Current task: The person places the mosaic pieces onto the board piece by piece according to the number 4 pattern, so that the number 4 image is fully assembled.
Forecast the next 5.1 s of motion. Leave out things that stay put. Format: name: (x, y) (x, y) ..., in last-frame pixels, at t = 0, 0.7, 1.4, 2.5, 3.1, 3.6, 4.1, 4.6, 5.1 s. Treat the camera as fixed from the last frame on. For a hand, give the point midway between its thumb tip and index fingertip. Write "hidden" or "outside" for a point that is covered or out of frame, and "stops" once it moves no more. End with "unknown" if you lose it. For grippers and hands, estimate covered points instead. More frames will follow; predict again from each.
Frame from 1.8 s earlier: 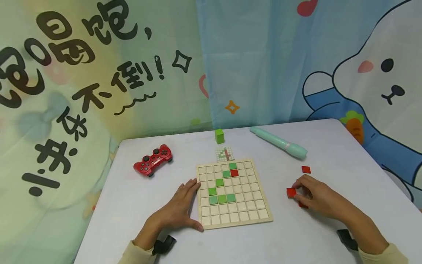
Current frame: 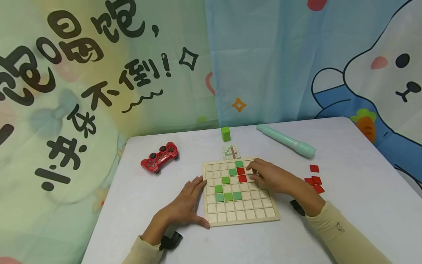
red square mosaic tile: hidden (311, 202) (309, 199) (243, 186) stops
red square mosaic tile: (318, 188) (318, 188) (318, 188) (318, 188) (318, 188) (318, 188) (320, 189) (319, 191) (283, 186)
right hand: (255, 175) (310, 196) (309, 199) (249, 188) (274, 176) (321, 184) (322, 190) (321, 192) (286, 188)

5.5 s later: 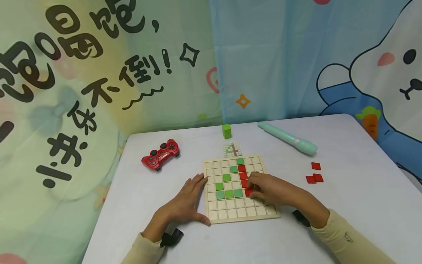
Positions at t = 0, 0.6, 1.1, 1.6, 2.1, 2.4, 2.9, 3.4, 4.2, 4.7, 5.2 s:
red square mosaic tile: (318, 177) (318, 177) (318, 177) (318, 177) (319, 175) (316, 172) (270, 191) (251, 200) stops
right hand: (253, 192) (253, 194) (304, 171) (319, 176) (320, 177) (317, 174) (273, 191) (255, 203) (253, 203) (285, 177) (309, 175)

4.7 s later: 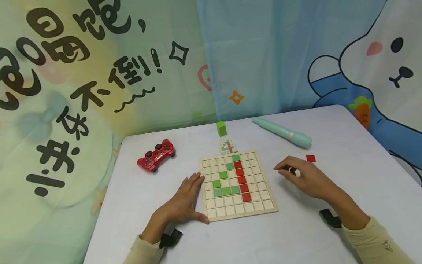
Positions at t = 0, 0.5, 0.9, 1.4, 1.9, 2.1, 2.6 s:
red square mosaic tile: (306, 172) (306, 172) (306, 170) (269, 190) (251, 207) stops
right hand: (280, 171) (305, 168) (306, 171) (271, 190) (255, 209) stops

